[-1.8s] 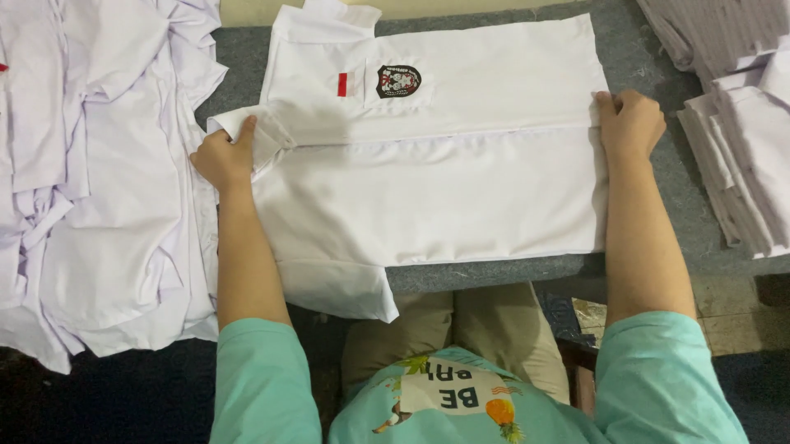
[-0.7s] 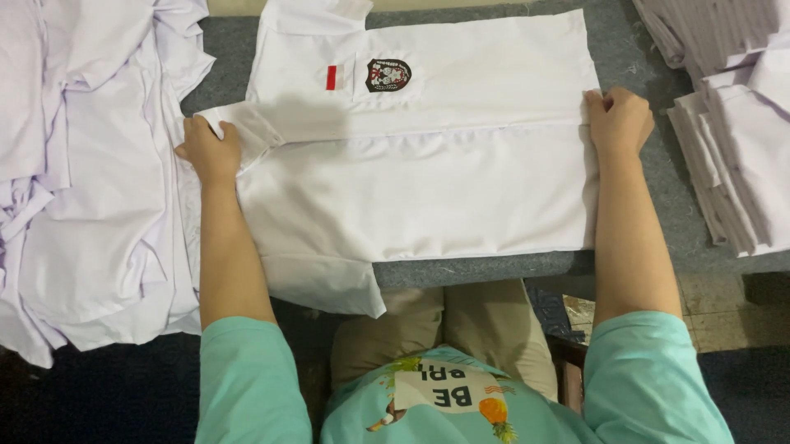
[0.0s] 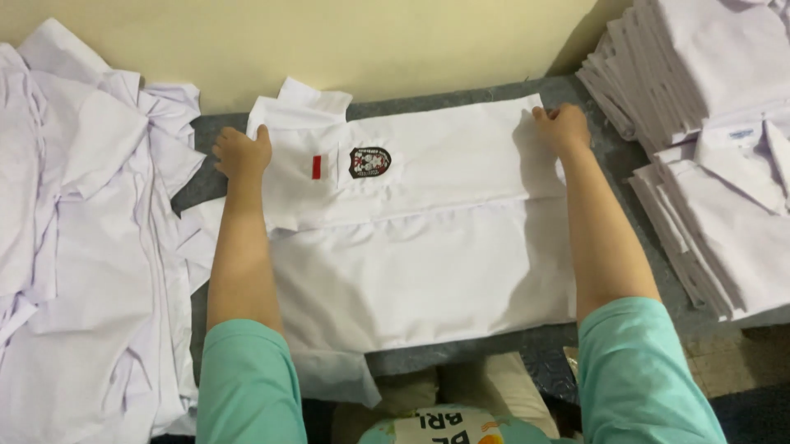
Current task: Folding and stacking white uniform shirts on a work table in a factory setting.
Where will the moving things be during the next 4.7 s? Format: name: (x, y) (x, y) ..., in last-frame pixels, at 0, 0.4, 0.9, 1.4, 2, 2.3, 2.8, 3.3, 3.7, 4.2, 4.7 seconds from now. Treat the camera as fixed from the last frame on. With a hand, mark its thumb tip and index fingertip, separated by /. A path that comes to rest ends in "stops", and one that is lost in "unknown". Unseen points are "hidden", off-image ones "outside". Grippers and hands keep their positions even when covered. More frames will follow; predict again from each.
white short-sleeved uniform shirt with crest badge: (407, 220) (400, 223) (401, 218) (401, 214) (396, 205) stops
left hand: (259, 129)/(233, 134) (253, 117)/(251, 127) (253, 111)/(255, 122) (255, 112)/(256, 126) (398, 137)/(377, 119) (392, 140)/(373, 119) (312, 166)/(279, 151) (304, 187)/(274, 165) (290, 200)/(270, 181) (361, 251)/(340, 226) (292, 255)/(264, 239)
right hand: (538, 111)/(552, 122) (535, 95)/(535, 106) (539, 98)/(544, 96) (535, 98)/(538, 97) (407, 135)/(419, 117) (455, 121)/(471, 105) (496, 118)/(527, 100) (524, 154)/(532, 132) (549, 157)/(572, 137) (462, 248)/(473, 217) (561, 225)/(576, 202)

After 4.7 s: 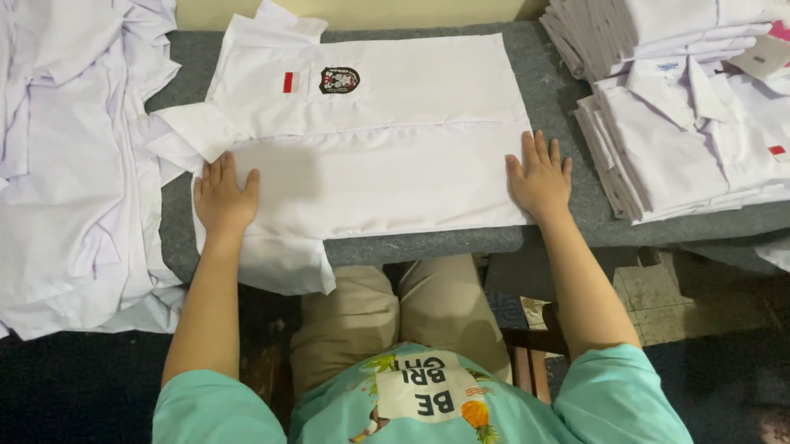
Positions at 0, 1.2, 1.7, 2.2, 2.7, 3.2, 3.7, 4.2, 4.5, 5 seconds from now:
left hand: (255, 170)/(228, 156) (226, 170)/(201, 161) (307, 209)/(295, 184) (207, 220)/(194, 190) (207, 192)/(204, 168) (188, 180)/(189, 198) (180, 183)/(177, 183) (184, 168)/(191, 178) (189, 167)/(191, 168) (292, 97)/(277, 81)
right hand: (509, 152)/(527, 135) (459, 177)/(491, 146) (415, 190)/(432, 165) (507, 178)/(549, 159) (478, 165)/(491, 145) (517, 173)/(525, 153) (516, 171)/(525, 151) (515, 171)/(525, 151) (515, 171)/(526, 152) (451, 114)/(471, 86)

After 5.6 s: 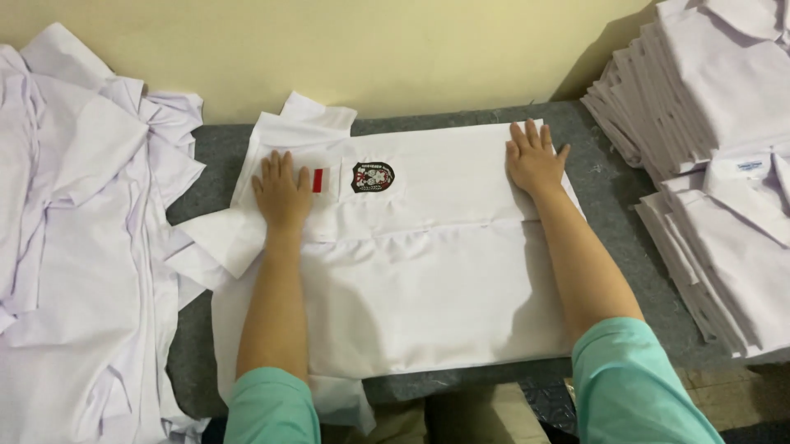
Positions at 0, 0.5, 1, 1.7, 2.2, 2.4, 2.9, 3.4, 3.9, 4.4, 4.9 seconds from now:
left hand: (306, 171)/(287, 156) (297, 174)/(281, 162) (262, 250)/(259, 216) (240, 228)/(241, 205) (262, 229)/(267, 223) (268, 231)/(265, 225) (265, 234)/(268, 232) (268, 237)/(268, 232) (267, 237)/(268, 230) (263, 236)/(270, 236) (265, 242)/(268, 238)
right hand: (509, 140)/(516, 126) (495, 140)/(521, 126) (403, 181)/(415, 160) (275, 249)/(275, 239) (269, 247)/(265, 237) (267, 247)/(264, 240) (271, 245)/(274, 241) (275, 242)/(282, 240) stops

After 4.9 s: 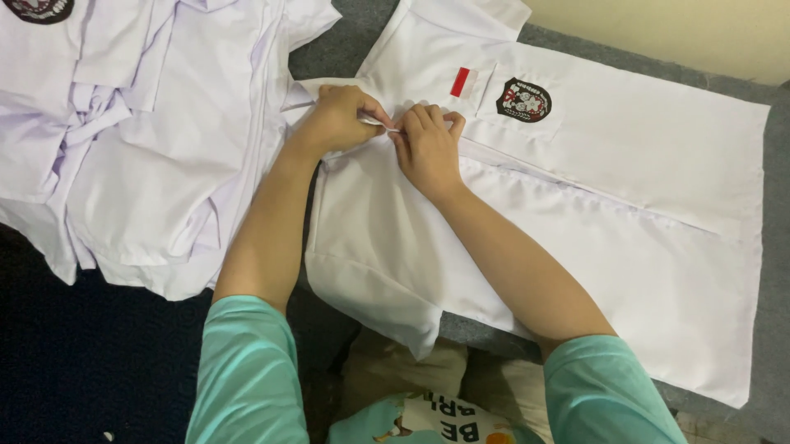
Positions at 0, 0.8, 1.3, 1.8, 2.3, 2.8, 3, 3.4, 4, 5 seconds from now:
left hand: (384, 131)/(388, 128) (388, 129)/(388, 121) (370, 100)/(370, 117) (379, 112)/(382, 123) (370, 111)/(370, 118) (362, 112)/(372, 122) (369, 119)/(363, 125) (325, 122)/(299, 105) (327, 71)/(316, 112) (426, 147)/(437, 124)
right hand: (393, 133)/(400, 131) (401, 129)/(399, 129) (401, 125)/(392, 126) (400, 121)/(386, 125) (393, 116)/(384, 127) (388, 121)/(381, 119) (381, 130)/(381, 130) (470, 167)/(476, 133) (731, 205)/(757, 232) (522, 208)/(522, 204)

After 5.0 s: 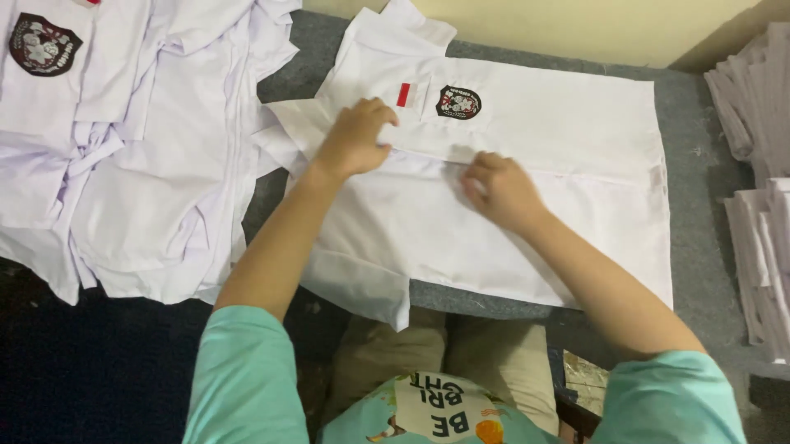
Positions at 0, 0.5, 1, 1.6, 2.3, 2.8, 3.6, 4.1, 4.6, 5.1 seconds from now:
left hand: (384, 145)/(391, 125) (397, 147)/(397, 140) (395, 142)/(398, 134) (394, 142)/(396, 137) (391, 144)/(393, 139) (390, 149)/(390, 143) (395, 156)/(389, 148) (395, 155)/(389, 148) (391, 147)/(387, 140) (305, 104)/(272, 93)
right hand: (468, 183)/(468, 180) (399, 160)/(398, 152) (395, 161)/(392, 154) (396, 154)/(399, 153) (398, 148)/(404, 152) (399, 149)/(408, 146) (400, 148)/(405, 151) (402, 144)/(403, 148) (405, 146)/(403, 148) (452, 122)/(466, 98)

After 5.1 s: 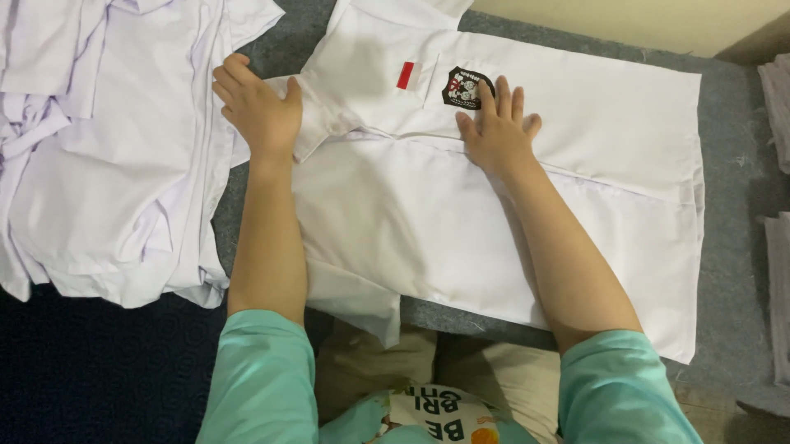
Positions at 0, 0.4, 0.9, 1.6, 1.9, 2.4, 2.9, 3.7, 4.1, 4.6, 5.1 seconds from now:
left hand: (290, 82)/(250, 67) (280, 84)/(248, 71) (277, 74)/(259, 83) (294, 76)/(257, 40) (446, 166)/(458, 143) (452, 142)/(452, 138) (452, 139)/(455, 135) (453, 140)/(456, 136) (454, 142)/(459, 138) (454, 144)/(457, 139) (456, 148)/(456, 148)
right hand: (462, 113)/(480, 85) (430, 153)/(472, 79) (434, 169)/(468, 87) (461, 173)/(478, 109) (475, 157)/(477, 151) (459, 161)/(459, 157) (455, 160)/(453, 152) (455, 163)/(455, 157) (456, 155)/(462, 155) (461, 147)/(466, 152) (460, 148)/(473, 138)

